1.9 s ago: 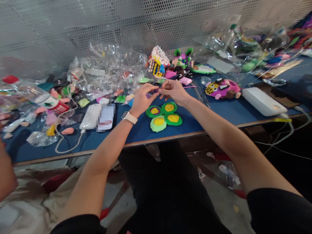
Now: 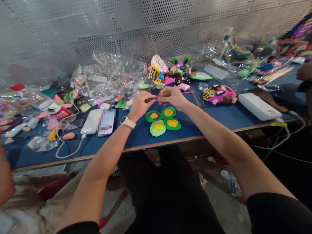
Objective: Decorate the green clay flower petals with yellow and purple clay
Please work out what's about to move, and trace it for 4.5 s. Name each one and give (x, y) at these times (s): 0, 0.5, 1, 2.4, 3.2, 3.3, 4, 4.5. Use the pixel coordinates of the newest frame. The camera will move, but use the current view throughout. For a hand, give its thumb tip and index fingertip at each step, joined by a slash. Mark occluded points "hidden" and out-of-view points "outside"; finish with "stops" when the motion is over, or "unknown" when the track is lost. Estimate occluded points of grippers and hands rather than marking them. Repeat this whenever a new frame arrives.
small purple clay piece: (156, 98) (154, 100) (148, 105) (152, 113) stops
left hand: (157, 99)/(157, 98) (157, 100)/(158, 99) (154, 107)/(154, 105) (153, 120)/(152, 115) (151, 116)/(149, 115) (151, 116)/(150, 116) (152, 114)/(150, 114) (155, 115)/(148, 116)
right hand: (154, 100)/(160, 96) (154, 102)/(160, 97) (154, 102)/(160, 99) (153, 114)/(155, 112) (154, 120)/(155, 122) (154, 120)/(156, 122) (154, 118)/(153, 116) (157, 118)/(155, 114)

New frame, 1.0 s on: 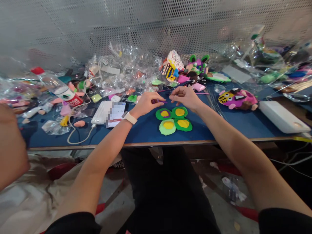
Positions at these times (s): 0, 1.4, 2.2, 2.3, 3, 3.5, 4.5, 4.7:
purple clay in clear plastic wrapper: hidden (158, 98) (158, 98) (158, 98) (158, 98) (158, 98) (157, 98) (159, 92)
small purple clay piece: (160, 101) (163, 110) (161, 112) (162, 113) (161, 111) (163, 111) (161, 113) (161, 113)
left hand: (165, 104)/(165, 102) (163, 117)/(162, 112) (160, 113)/(159, 112) (161, 113)/(159, 112) (162, 111)/(159, 111) (166, 113)/(158, 113) (155, 100)/(157, 94) (159, 95)/(159, 88)
right hand: (166, 99)/(172, 96) (165, 111)/(166, 109) (164, 117)/(165, 119) (164, 118)/(165, 120) (164, 115)/(162, 113) (167, 116)/(165, 112) (170, 103)/(171, 103) (168, 96)/(168, 93)

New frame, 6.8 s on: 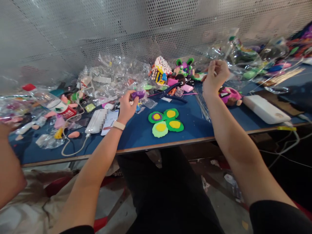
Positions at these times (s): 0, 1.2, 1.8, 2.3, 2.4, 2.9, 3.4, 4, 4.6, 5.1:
small purple clay piece: hidden (160, 86) (157, 92) (158, 93) (157, 93) (158, 92) (158, 93) (159, 93) (157, 92) (159, 96)
left hand: (139, 95)/(138, 92) (160, 91)/(159, 90) (158, 90)/(158, 95) (158, 93)/(158, 92) (157, 92)/(158, 92) (160, 96)/(158, 92) (160, 95)/(158, 91) (159, 94)/(158, 92) (157, 91)/(157, 92) (156, 93)/(157, 94)

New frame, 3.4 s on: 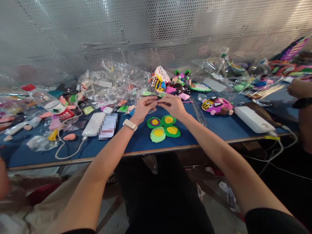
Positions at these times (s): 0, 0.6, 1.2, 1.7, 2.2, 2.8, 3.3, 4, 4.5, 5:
small purple clay piece: (158, 100) (158, 100) (156, 100) (158, 103) (164, 109) (165, 107) stops
left hand: (159, 103)/(157, 99) (158, 102)/(157, 99) (157, 99)/(156, 99) (156, 101)/(156, 102) (160, 109)/(163, 108) (168, 108)/(166, 112) (169, 107)/(166, 110) (169, 109)/(166, 111) stops
right hand: (157, 103)/(155, 103) (158, 103)/(154, 103) (158, 102)/(156, 102) (162, 105)/(160, 105) (166, 112)/(163, 114) (166, 108)/(165, 109) stops

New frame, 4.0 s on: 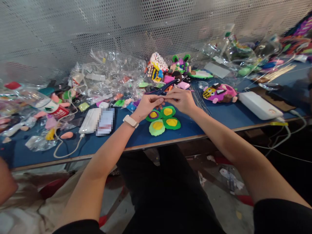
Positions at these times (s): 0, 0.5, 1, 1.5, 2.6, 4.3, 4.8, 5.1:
small purple clay piece: (164, 98) (164, 98) (164, 98) (164, 99) (165, 109) hidden hidden hidden
left hand: (167, 99)/(164, 102) (167, 99)/(164, 102) (168, 100)/(164, 104) (168, 101)/(164, 104) (164, 111)/(163, 111) (166, 108)/(168, 106) (162, 104)/(163, 105) (148, 103)/(145, 97)
right hand: (164, 99)/(160, 99) (164, 100)/(161, 99) (164, 100)/(161, 100) (164, 100)/(162, 100) (166, 108)/(164, 110) unknown

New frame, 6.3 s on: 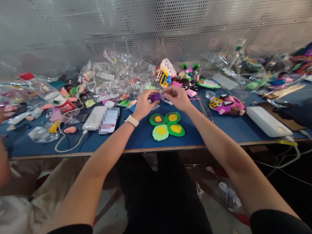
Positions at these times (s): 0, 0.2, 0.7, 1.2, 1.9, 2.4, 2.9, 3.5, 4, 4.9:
purple clay in clear plastic wrapper: (156, 97) (156, 97) (157, 99) (156, 100) (152, 98) (149, 95) (152, 95) (156, 100) stops
small purple clay piece: hidden hidden hidden hidden (184, 81) (178, 88) (175, 93) (174, 95) (171, 99) (171, 99)
left hand: (159, 101)/(158, 93) (160, 100)/(158, 93) (162, 102)/(159, 95) (161, 105)/(157, 92) (156, 100)/(154, 95) (151, 98)/(151, 92) (153, 100)/(153, 87) (158, 102)/(159, 88) (157, 99)/(155, 84) (154, 102)/(158, 91)
right hand: (161, 96)/(162, 94) (162, 97)/(162, 95) (163, 98)/(163, 99) (159, 102)/(159, 99) (184, 78)/(181, 79) (172, 84)/(172, 87) (165, 92)/(163, 92) (162, 94)/(164, 99) (163, 101)/(158, 99) (162, 100)/(161, 100)

